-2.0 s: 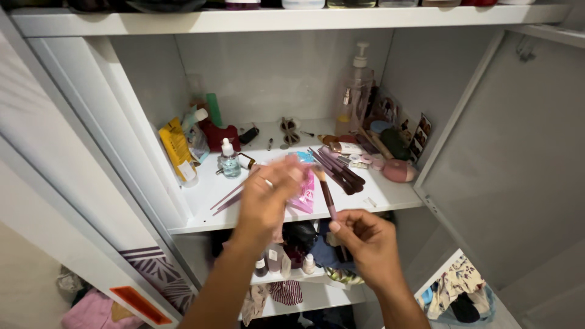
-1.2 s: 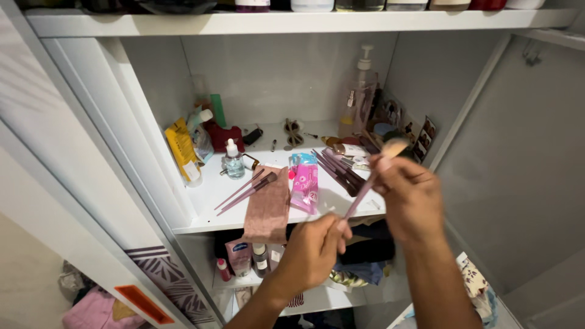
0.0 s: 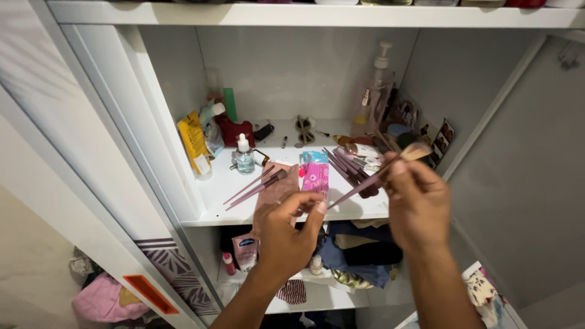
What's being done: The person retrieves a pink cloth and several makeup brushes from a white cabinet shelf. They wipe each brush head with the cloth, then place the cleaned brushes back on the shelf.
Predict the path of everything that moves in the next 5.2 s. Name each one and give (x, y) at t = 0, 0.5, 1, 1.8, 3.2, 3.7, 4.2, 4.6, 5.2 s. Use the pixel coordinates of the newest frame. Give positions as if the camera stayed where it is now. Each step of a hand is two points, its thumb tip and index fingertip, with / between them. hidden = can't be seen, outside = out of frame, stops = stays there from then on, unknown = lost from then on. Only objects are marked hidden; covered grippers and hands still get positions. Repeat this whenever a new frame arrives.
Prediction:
pink makeup brush with cream bristles: (377, 177) (305, 194) (282, 182) (257, 184) (252, 187) stops
pink makeup brush with large round brown head: hidden hidden hidden (353, 177) (386, 159) (362, 168) (354, 169) (346, 203) (334, 196)
left hand: (323, 209)/(322, 204) (298, 193)/(299, 177) (277, 192)/(280, 185) (271, 184)/(267, 176) (351, 206)/(352, 226) (358, 194)/(358, 210) (349, 191)/(350, 203) (340, 224)/(350, 235) (336, 220)/(339, 219)
right hand: (397, 165)/(392, 161) (318, 207)/(315, 195) (333, 179)/(332, 168) (367, 188)/(373, 185) (393, 148)/(383, 153) (368, 164)/(361, 168) (354, 174)/(347, 177) (422, 114)/(399, 123) (366, 155)/(358, 160)

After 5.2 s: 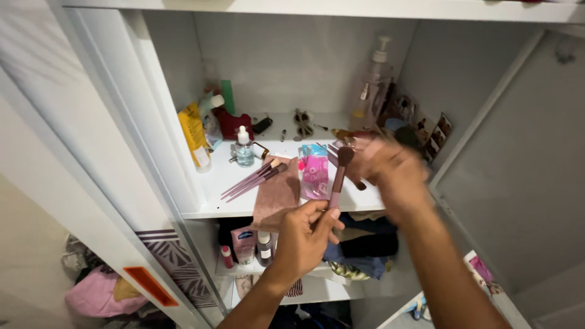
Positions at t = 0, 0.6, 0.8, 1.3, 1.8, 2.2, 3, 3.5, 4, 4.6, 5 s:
pink makeup brush with large round brown head: (336, 189) (262, 169) (261, 171) hidden hidden hidden hidden hidden hidden hidden hidden
pink makeup brush with angled brown head: hidden hidden (348, 168) (368, 155) (349, 168) (402, 135) (349, 174) (331, 204) (335, 221) (336, 219) (331, 217)
left hand: (338, 213)/(340, 212) (250, 180)/(253, 175) (247, 183)/(252, 176) (267, 177)/(267, 161) (345, 177)/(347, 178) (334, 200)/(336, 211) (344, 188)/(349, 198) (331, 213)/(337, 217) (329, 220)/(341, 236) (341, 230)/(343, 232) (336, 228)/(331, 225)
right hand: (370, 148)/(361, 152) (376, 167)/(376, 164) (357, 182)/(362, 177) (372, 163)/(378, 159) (366, 169)/(362, 154) (403, 129)/(399, 134) (349, 170)/(347, 177) (394, 130)/(381, 143) (371, 154)/(354, 164) (384, 168)/(373, 171) (382, 166)/(373, 165)

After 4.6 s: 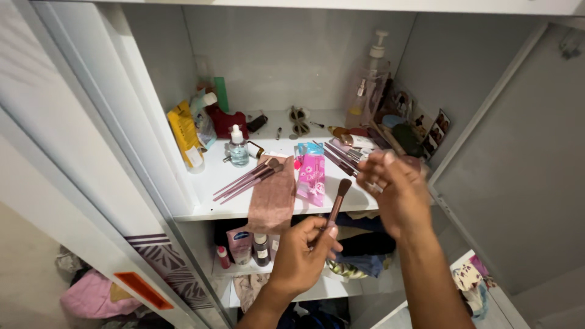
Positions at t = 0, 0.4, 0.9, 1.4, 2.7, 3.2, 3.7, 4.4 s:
pink makeup brush with angled brown head: (331, 218) (326, 216) (263, 173) (252, 173) hidden hidden hidden hidden
pink makeup brush with tapered brown head: hidden hidden hidden hidden (342, 181) (344, 180) (399, 143) (356, 164)
left hand: (337, 230)/(338, 231) (331, 227)/(326, 225) (260, 185)/(260, 183) (240, 173)/(242, 170) (336, 194)/(342, 193) (337, 179)/(351, 191) (332, 193)/(336, 206) (342, 190)/(336, 181)
right hand: (380, 164)/(368, 167) (377, 162)/(368, 161) (399, 161)/(393, 162) (384, 163)/(382, 175) (349, 182)/(344, 176) (346, 171)/(339, 184) (406, 126)/(393, 137) (374, 145)/(368, 150)

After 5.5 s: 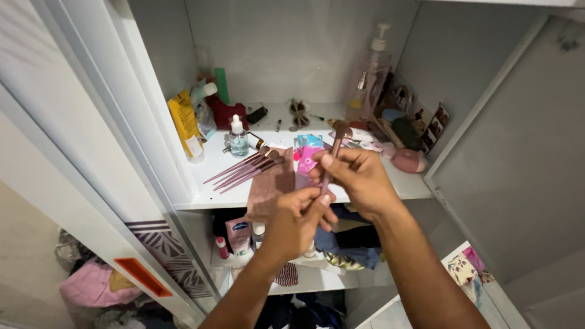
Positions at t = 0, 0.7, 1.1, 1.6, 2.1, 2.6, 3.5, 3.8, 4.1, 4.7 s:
pink makeup brush with tapered brown head: (329, 167) (331, 171) (338, 182) (335, 184) (292, 163) (252, 164) hidden hidden hidden hidden
small white and silver makeup brush: hidden hidden hidden (359, 165) (359, 165) (359, 165) (380, 150) (354, 162) (345, 170) (372, 160)
left hand: (327, 197)/(335, 200) (323, 198)/(322, 195) (331, 205)/(333, 206) (322, 212)/(332, 226) (277, 194)/(288, 190) (234, 170)/(232, 168) (274, 181)/(271, 167) (324, 175)/(321, 150) (341, 179)/(342, 174) (330, 181)/(332, 186)
right hand: (335, 149)/(330, 154) (370, 118)/(359, 128) (373, 129)/(366, 136) (405, 109)/(387, 121) (413, 118)/(399, 124) (390, 143)/(380, 147) (386, 153)/(387, 150) (371, 164)/(370, 158) (360, 171)/(360, 154) (385, 145)/(382, 148)

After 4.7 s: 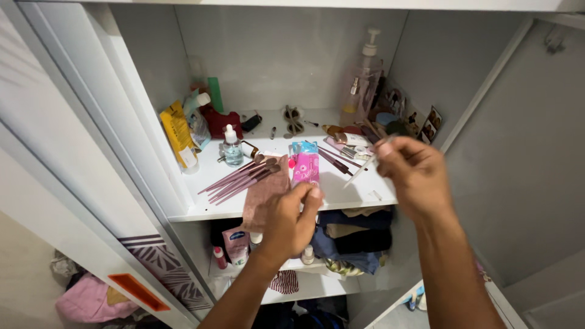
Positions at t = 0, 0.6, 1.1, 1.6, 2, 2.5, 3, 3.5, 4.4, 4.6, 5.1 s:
small white and silver makeup brush: (363, 168) (347, 173) (330, 177) (332, 181) (325, 176) (321, 181) (335, 189) (344, 188) (236, 168) hidden hidden
thin pink makeup brush with small tip: hidden hidden hidden hidden hidden hidden (328, 161) (328, 161) (333, 160) (335, 158) (349, 174)
left hand: (322, 189)/(325, 194) (337, 185)/(343, 194) (326, 196)/(332, 205) (327, 198)/(335, 206) (322, 198)/(327, 193) (317, 202)/(320, 195) (305, 200)/(307, 196) (313, 206)/(314, 198) (233, 171)/(232, 167) (234, 169)/(231, 163) (330, 175)/(329, 165)
right hand: (376, 150)/(373, 153) (353, 161)/(348, 162) (379, 134)/(372, 144) (373, 141)/(367, 143) (351, 150)/(345, 154) (350, 163)/(344, 164) (345, 177)/(342, 175) (364, 179)/(360, 177) (345, 171)/(349, 167) (354, 167)/(356, 165) (358, 180)/(359, 177)

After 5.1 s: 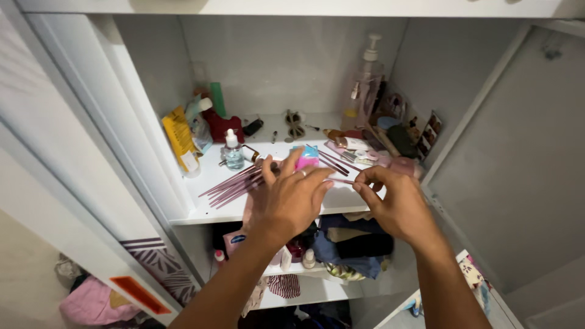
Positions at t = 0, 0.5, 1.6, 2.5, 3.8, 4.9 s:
thin pink makeup brush with small tip: (348, 182) (331, 178) (337, 188) (334, 200) (244, 172) hidden
left hand: (330, 183)/(329, 172) (331, 188)/(333, 191) (331, 215)/(334, 220) (329, 228)/(331, 227) (231, 178)/(234, 177) (294, 199)/(292, 185)
right hand: (359, 187)/(360, 183) (336, 181)/(330, 179) (337, 189)/(330, 194) (340, 191)/(335, 194) (351, 177)/(356, 194) (353, 167)/(354, 165)

